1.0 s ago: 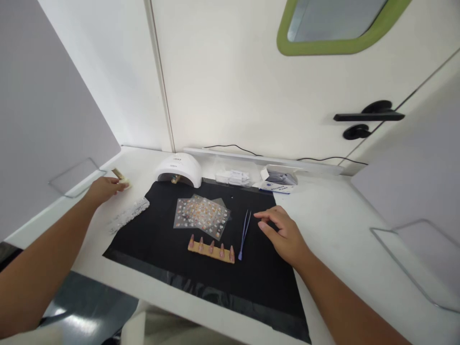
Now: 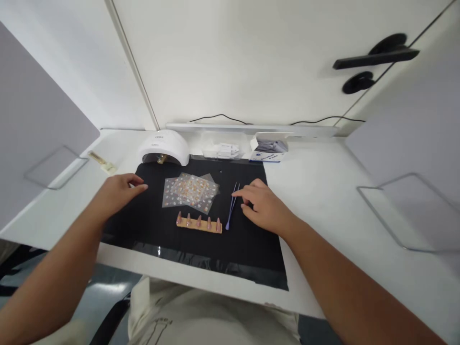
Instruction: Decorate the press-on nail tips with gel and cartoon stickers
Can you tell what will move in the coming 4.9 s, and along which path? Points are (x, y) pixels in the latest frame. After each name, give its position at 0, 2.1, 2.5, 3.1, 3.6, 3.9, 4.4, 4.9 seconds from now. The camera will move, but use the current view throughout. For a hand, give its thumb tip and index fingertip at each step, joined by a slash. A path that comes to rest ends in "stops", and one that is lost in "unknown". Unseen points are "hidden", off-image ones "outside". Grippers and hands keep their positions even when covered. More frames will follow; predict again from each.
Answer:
wooden holder with pink nail tips: (199, 224) (199, 224) (199, 224) (199, 224) (200, 224) (200, 224) (204, 230) (156, 188)
wooden holder with teal and pink nail tips: (162, 159) hidden (138, 224) stops

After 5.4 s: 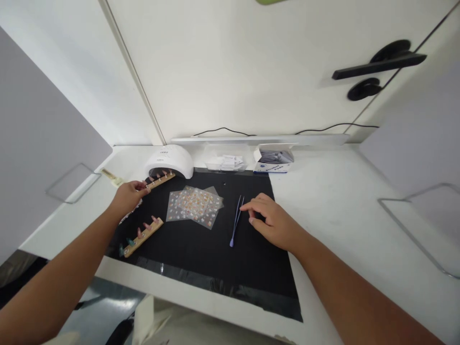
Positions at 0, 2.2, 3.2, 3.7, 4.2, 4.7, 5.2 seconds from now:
wooden holder with pink nail tips: (157, 182) (168, 170) hidden hidden hidden hidden hidden
wooden holder with teal and pink nail tips: (143, 237) (143, 237) (143, 237) (141, 236) (158, 262) (200, 255) (201, 256)
right hand: (251, 216)/(239, 213) (260, 216)/(248, 216) (248, 212)/(234, 193) (248, 215)/(234, 204) (247, 219)/(232, 211) (241, 214)/(231, 214) (248, 211)/(239, 216)

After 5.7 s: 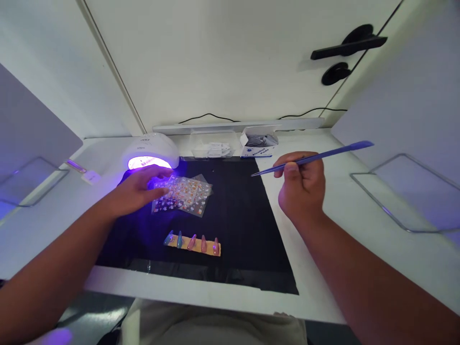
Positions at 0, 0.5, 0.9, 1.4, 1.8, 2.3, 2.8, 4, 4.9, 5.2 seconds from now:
blue tweezers: (313, 158) (265, 166) (256, 170) (258, 173) (257, 173) (251, 180) (229, 189) (245, 188) (251, 203) (253, 205)
cartoon cat sticker sheet: (190, 196) (190, 196) (190, 196) (190, 196) (190, 196) (200, 199) (197, 200) (179, 176) (194, 183) (197, 188)
left hand: (167, 189)/(172, 175) (179, 187)/(181, 174) (176, 189)/(179, 174) (196, 219)/(200, 196) (197, 223)/(205, 187) (198, 221)/(205, 186) (201, 216)/(204, 184) (187, 195)/(185, 177) (192, 212)/(191, 192) (192, 213)/(193, 193)
right hand: (286, 161)/(280, 165) (260, 164)/(263, 169) (255, 165)/(249, 170) (252, 168)/(246, 175) (251, 169)/(246, 176) (242, 177)/(238, 184) (218, 186)/(217, 192) (246, 189)/(235, 190) (237, 209)/(222, 206) (238, 210)/(224, 207)

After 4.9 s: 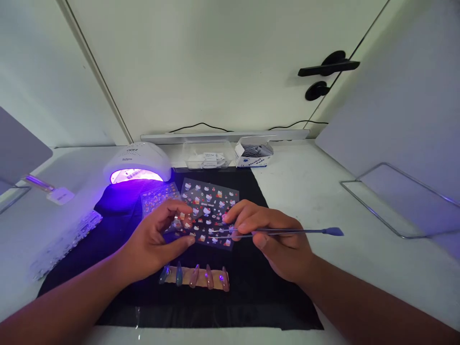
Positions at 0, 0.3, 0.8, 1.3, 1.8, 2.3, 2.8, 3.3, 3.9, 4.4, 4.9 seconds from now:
blue tweezers: (277, 232) (280, 234) (280, 234) (280, 241) (275, 237) (274, 237) (272, 243) (275, 245) (278, 244) (276, 251) (283, 256)
cartoon cat sticker sheet: (208, 213) (217, 220) hidden (214, 209) hidden hidden hidden hidden hidden hidden hidden
left hand: (192, 237)/(192, 213) (192, 238)/(193, 214) (189, 228)/(188, 209) (186, 227)/(184, 207) (189, 227)/(190, 210) (191, 236)/(193, 211) (192, 235)/(192, 211) (189, 233)/(192, 217) (188, 235)/(191, 214) (198, 254)/(206, 223) (198, 259)/(203, 219)
right hand: (255, 237)/(237, 234) (257, 238)/(239, 235) (260, 242)/(243, 238) (259, 252)/(240, 247) (253, 245)/(236, 240) (253, 242)/(238, 238) (251, 252)/(232, 247) (255, 258)/(236, 253) (257, 253)/(237, 246) (251, 261)/(233, 256) (259, 270)/(239, 263)

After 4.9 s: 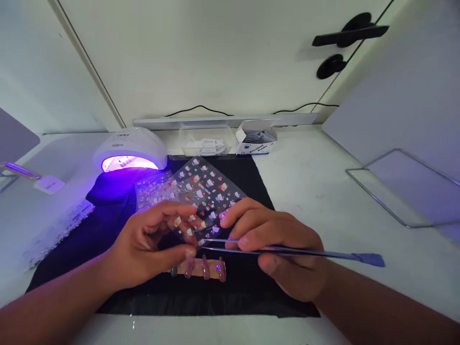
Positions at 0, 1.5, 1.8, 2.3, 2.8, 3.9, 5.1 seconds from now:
blue tweezers: (290, 251) (297, 271) (293, 258) (278, 241) (280, 244) (280, 240) (278, 239)
left hand: (194, 250)/(199, 208) (188, 233)/(197, 211) (185, 230)/(190, 219) (188, 238)/(194, 206) (189, 240)/(196, 212) (191, 232)/(201, 223) (188, 244)/(204, 240)
right hand: (261, 266)/(238, 257) (260, 284)/(237, 273) (262, 271)/(236, 262) (259, 249)/(235, 242) (260, 254)/(236, 245) (252, 247)/(232, 237) (252, 248)/(229, 244)

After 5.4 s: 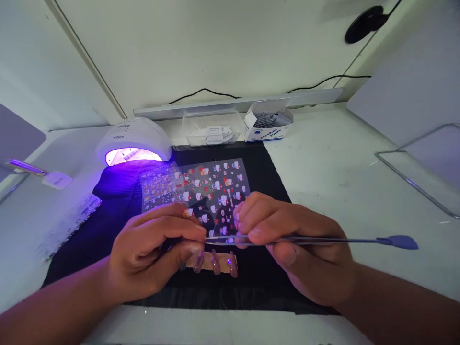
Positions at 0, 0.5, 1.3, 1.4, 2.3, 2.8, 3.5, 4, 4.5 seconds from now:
blue tweezers: (309, 241) (308, 237) (306, 235) (306, 235) (307, 238) (297, 241) (295, 234) (294, 227) (296, 232)
left hand: (196, 241)/(213, 239) (195, 244)/(207, 243) (199, 243)/(207, 243) (200, 244)/(210, 238) (200, 235)/(210, 231) (196, 234)/(210, 232) (197, 241)/(212, 217) (194, 232)/(207, 212) (194, 228)/(207, 220)
right hand: (276, 251)/(246, 246) (277, 248)/(248, 246) (279, 246)/(250, 243) (279, 246)/(250, 240) (270, 247)/(243, 237) (267, 254)/(238, 242) (270, 247)/(243, 237) (275, 240)/(248, 229) (271, 246)/(245, 232)

